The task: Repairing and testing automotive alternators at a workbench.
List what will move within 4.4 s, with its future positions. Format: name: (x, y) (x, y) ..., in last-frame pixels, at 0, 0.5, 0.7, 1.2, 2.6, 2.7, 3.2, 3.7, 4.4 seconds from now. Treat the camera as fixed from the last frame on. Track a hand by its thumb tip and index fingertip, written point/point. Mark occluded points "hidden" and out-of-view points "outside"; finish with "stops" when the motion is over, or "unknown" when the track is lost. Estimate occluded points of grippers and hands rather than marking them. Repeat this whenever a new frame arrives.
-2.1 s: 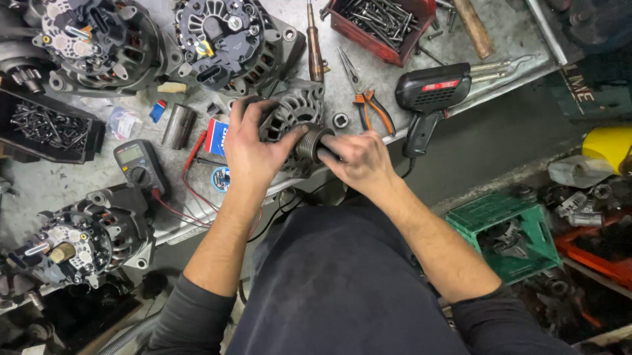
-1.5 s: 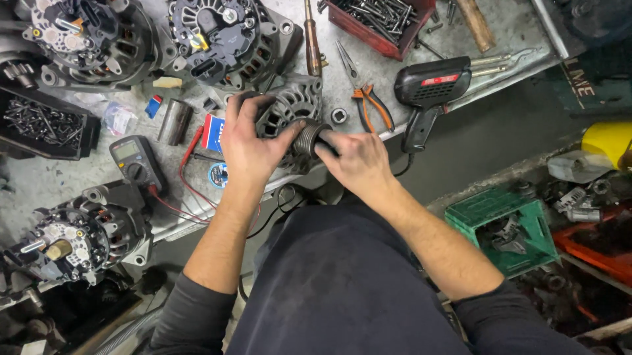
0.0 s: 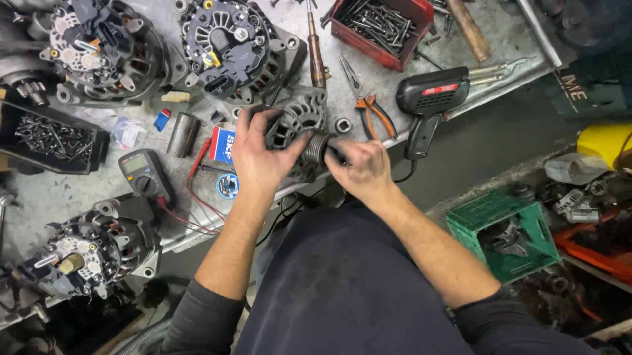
right hand: (328, 152)/(332, 144) (322, 152)/(329, 145) (322, 152)/(327, 150) (325, 150)/(324, 151) (326, 162)/(331, 153) (326, 163)/(333, 152) (334, 165)/(331, 150) (325, 161)/(330, 150) (322, 157)/(332, 145)

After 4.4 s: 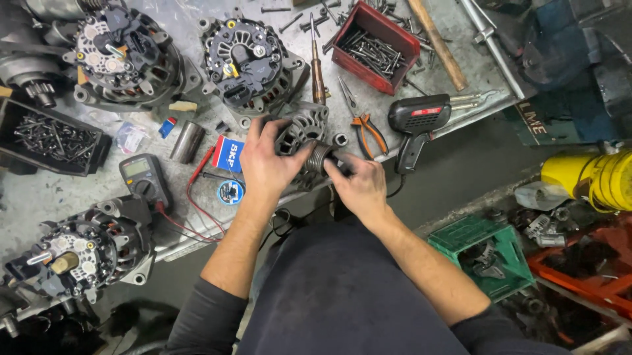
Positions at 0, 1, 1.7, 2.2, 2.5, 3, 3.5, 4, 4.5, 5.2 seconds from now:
left hand: (311, 144)/(285, 122) (302, 138)/(284, 122) (302, 139)/(285, 121) (301, 138)/(283, 121) (300, 135)/(283, 120) (297, 131)/(279, 116) (299, 137)/(281, 121) stops

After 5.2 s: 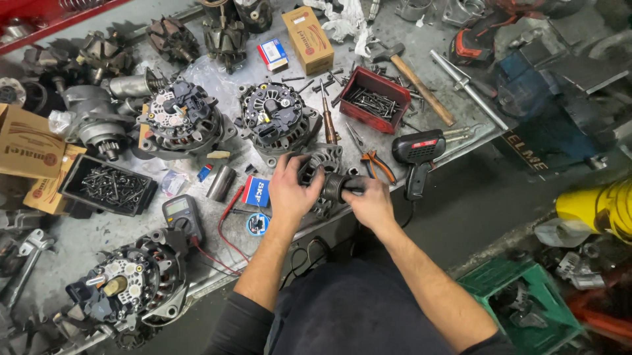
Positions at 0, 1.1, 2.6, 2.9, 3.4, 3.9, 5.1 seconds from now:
grooved metal pulley: (336, 186) (332, 192) (363, 145) stops
small steel shaft nut: hidden hidden (339, 213) (354, 203) (328, 189) stops
left hand: (320, 170)/(306, 157) (317, 201)/(310, 191) (334, 215)/(339, 215) (335, 215)/(332, 215) (299, 182)/(283, 172) (302, 182)/(284, 177) (306, 182)/(290, 177)
right hand: (343, 192)/(347, 183) (336, 213)/(344, 177) (342, 225)/(339, 213) (343, 211)/(344, 198) (330, 200)/(333, 186) (327, 220)/(338, 205) (326, 196)/(335, 179)

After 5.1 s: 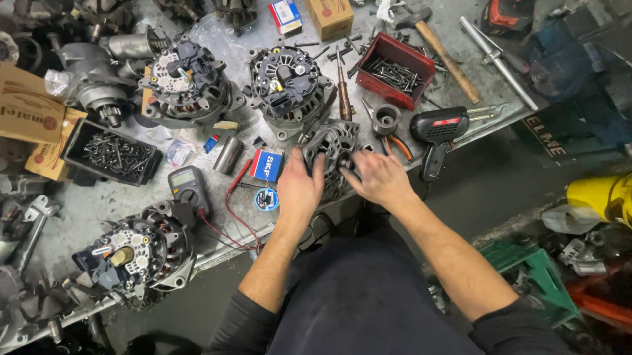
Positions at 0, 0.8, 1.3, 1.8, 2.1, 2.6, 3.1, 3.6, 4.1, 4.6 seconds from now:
right hand: (341, 173)/(351, 154) (345, 168)/(355, 157) (355, 166)/(356, 151) (345, 181)/(348, 156) (340, 180)/(358, 151) (346, 171)/(361, 149) (341, 170)/(360, 150) (346, 171)/(349, 157) (347, 162)/(350, 161) (348, 168)/(359, 146)

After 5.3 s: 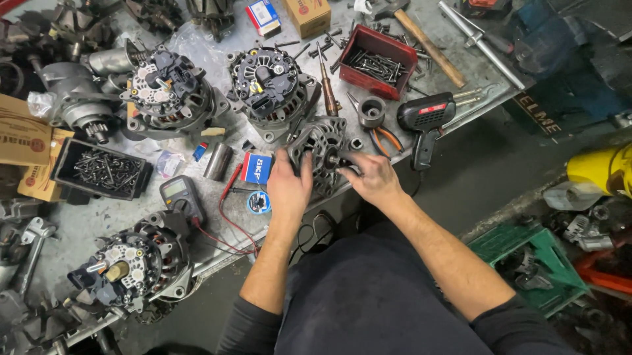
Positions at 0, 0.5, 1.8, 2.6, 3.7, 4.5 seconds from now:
grooved metal pulley: (371, 111) (371, 111) (371, 111) (371, 111) (371, 111) (363, 143)
small steel shaft nut: (337, 161) (334, 159) hidden hidden (355, 155) hidden
right hand: (340, 172)/(342, 157) (341, 169)/(340, 153) (329, 224)/(342, 184) (338, 172)/(345, 150) (347, 159)/(352, 147) (362, 144)/(393, 130)

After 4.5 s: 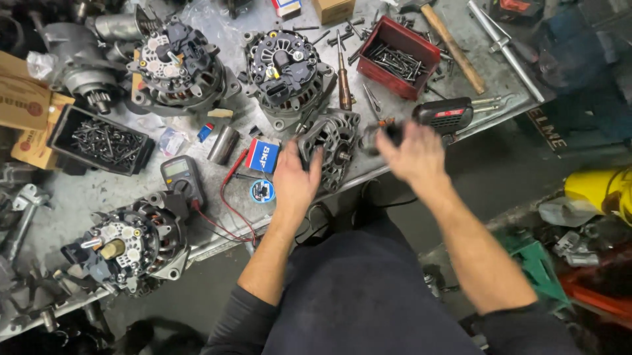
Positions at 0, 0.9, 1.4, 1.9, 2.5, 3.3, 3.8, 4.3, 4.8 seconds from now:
grooved metal pulley: (376, 138) (350, 152) stops
left hand: (318, 151)/(296, 137) (336, 162)/(295, 133) (334, 162)/(296, 136) (334, 162)/(297, 136) (326, 159)/(295, 137) stops
right hand: (375, 138)/(408, 127) (349, 172)/(364, 140) (357, 165)/(371, 156) (356, 161)/(357, 152) (388, 152)/(386, 142) (360, 161)/(363, 154) (358, 158)/(368, 159) (360, 163)/(367, 156) (361, 164)/(370, 156)

